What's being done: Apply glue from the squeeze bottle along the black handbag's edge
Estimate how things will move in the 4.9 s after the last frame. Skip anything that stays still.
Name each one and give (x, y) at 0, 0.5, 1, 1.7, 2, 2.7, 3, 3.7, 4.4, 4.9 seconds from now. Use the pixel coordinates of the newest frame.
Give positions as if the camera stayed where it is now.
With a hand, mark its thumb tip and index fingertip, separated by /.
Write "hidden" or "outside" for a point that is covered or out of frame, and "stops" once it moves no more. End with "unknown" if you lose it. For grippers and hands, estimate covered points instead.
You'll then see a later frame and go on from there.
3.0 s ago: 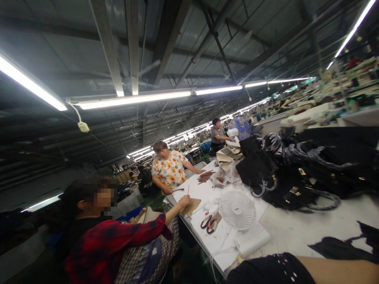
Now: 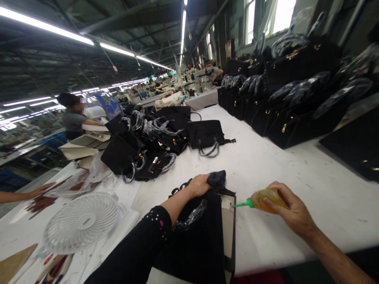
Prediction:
glue squeeze bottle with green nozzle: (265, 200) (265, 194) (266, 196) (266, 209) (271, 206) (273, 228) (271, 230) (268, 228) (268, 226) (268, 235)
left hand: (214, 187)/(217, 183) (214, 187)/(216, 183) (213, 187)/(216, 182) (214, 187)/(215, 184) (214, 187)/(216, 183) (213, 185)/(214, 183) (213, 185)/(214, 183) (201, 181)/(206, 178) (199, 185)/(204, 180) (198, 187)/(203, 182)
right hand: (262, 195)/(265, 193) (262, 192)/(266, 189) (265, 195)/(268, 191) (265, 204)/(266, 201) (270, 204)/(274, 200) (272, 224)/(273, 220) (270, 225)/(271, 222) (266, 227)/(266, 219) (268, 227)/(268, 223) (267, 234)/(267, 230)

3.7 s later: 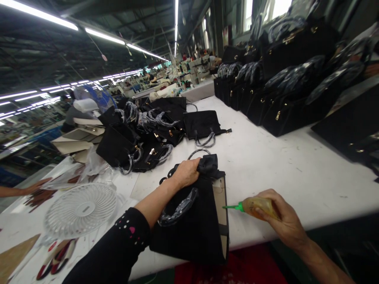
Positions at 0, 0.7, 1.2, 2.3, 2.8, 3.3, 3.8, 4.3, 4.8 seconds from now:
black handbag: (192, 217) (193, 217) (192, 217) (192, 217) (190, 203) (187, 215) (187, 221) (184, 235) (181, 246)
glue squeeze bottle with green nozzle: (258, 207) (258, 206) (259, 213) (258, 224) (255, 208) (256, 215) (258, 218) (258, 217) (258, 230)
left hand: (197, 169)/(201, 167) (195, 172)/(200, 168) (194, 174)/(198, 170) (191, 177)/(197, 171) (186, 176)/(194, 172) (182, 197)/(185, 204) (179, 200)/(182, 206) (174, 210)/(178, 219) (172, 216)/(182, 223)
right hand: (257, 206)/(257, 200) (258, 207)/(259, 203) (258, 212)/(258, 209) (253, 218)/(256, 218) (252, 208)/(253, 204) (253, 211)/(255, 209) (254, 213)/(256, 212) (255, 215)/(256, 211) (256, 224)/(257, 222)

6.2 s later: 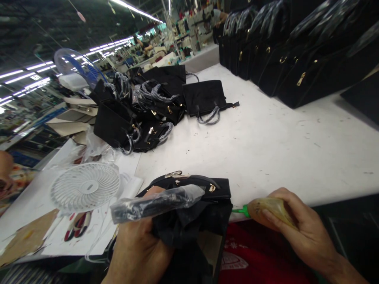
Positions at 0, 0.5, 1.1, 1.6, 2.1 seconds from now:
glue squeeze bottle with green nozzle: (268, 213) (269, 214) (269, 214) (267, 220) (279, 228)
left hand: (179, 210)/(191, 203) (178, 210)/(187, 207) (174, 210)/(185, 209) (174, 213)/(183, 212) (175, 211)/(182, 212)
right hand: (265, 208)/(267, 206) (267, 209)/(268, 206) (268, 209)/(270, 206) (266, 209)/(267, 208) (274, 221)/(272, 215)

